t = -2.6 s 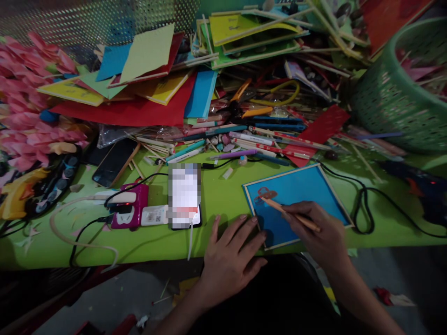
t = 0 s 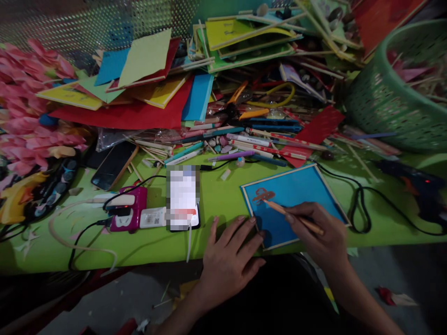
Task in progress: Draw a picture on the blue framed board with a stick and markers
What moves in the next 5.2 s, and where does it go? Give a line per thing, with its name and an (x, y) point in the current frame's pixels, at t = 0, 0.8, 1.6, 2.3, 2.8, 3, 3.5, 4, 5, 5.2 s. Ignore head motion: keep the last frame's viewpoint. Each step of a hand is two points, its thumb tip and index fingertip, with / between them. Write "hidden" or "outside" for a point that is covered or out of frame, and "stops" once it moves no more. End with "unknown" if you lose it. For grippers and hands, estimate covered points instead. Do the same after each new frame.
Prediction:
orange marker: (295, 217) (291, 218) (293, 218) (296, 218) (290, 221) (291, 220) (291, 221) (297, 219) (286, 219) (282, 216)
right hand: (287, 214)/(288, 214) (285, 216)/(284, 216) (287, 216)/(286, 216) (288, 216)/(288, 217) (284, 220)/(283, 220) (285, 217)/(284, 217) (285, 220)/(284, 219) (289, 216)/(288, 216) (281, 219)/(280, 218) (279, 218)/(277, 217)

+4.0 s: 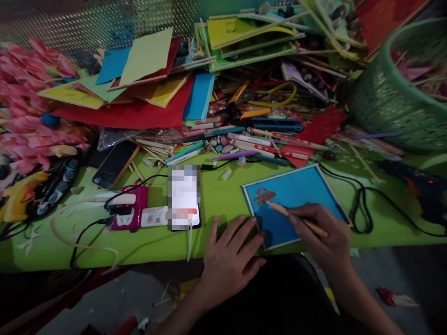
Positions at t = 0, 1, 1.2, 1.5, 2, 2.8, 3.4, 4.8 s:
orange marker: (298, 219) (287, 219) (283, 216) (286, 219) (289, 220) (287, 217) (288, 216) (291, 219)
right hand: (290, 216)/(289, 216) (282, 218)/(281, 217) (280, 217)/(278, 217) (280, 218)/(279, 217) (282, 219)/(282, 218) stops

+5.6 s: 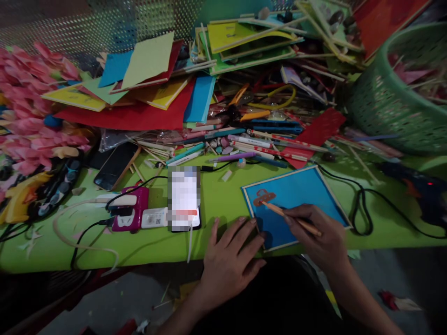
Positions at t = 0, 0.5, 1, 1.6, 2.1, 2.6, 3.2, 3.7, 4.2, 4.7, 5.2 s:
orange marker: (292, 218) (293, 219) (286, 218) (295, 221) (296, 220) (302, 217) (305, 213) (304, 210) (299, 207) (296, 206) (294, 205)
right hand: (286, 216)/(286, 216) (287, 218)/(287, 218) (281, 217)/(280, 217) (289, 218)/(288, 219) (290, 217)/(290, 219) (295, 213)/(296, 216) (299, 210)/(299, 211) (299, 208)/(298, 207) (294, 203)/(294, 203) (292, 203)/(292, 204) (288, 201)/(288, 202)

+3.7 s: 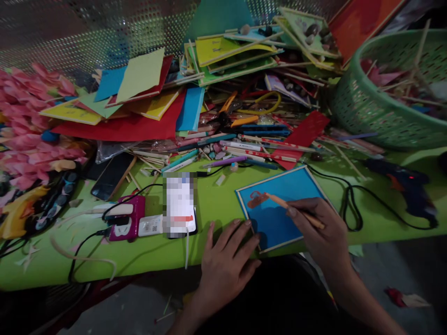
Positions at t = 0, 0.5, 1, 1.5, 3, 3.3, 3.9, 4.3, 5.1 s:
orange marker: (295, 209) (291, 207) (288, 206) (285, 205) (279, 209) (280, 210) (282, 211) (278, 208) (289, 208)
right hand: (290, 208)/(290, 207) (286, 203)/(286, 204) (284, 203)/(285, 204) (280, 202)/(281, 203) (275, 209)/(274, 207) (275, 209)/(275, 210) (277, 209)/(278, 211) (273, 208)/(274, 207) (285, 204)/(285, 207)

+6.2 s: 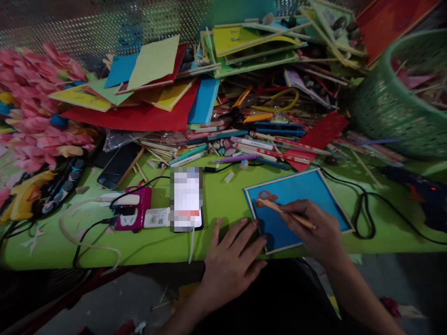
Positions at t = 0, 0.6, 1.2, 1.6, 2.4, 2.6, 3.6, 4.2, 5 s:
orange marker: (287, 213) (289, 213) (332, 204) (327, 213) (287, 212) (287, 212) (286, 212) (285, 212) (281, 212)
right hand: (282, 212)/(281, 212) (284, 212)/(284, 210) (328, 205)/(332, 199) (316, 207)/(319, 206) (278, 210)/(281, 210) (278, 209)/(280, 210) (278, 210)/(280, 210) (277, 211)/(279, 210) (274, 211)/(277, 210)

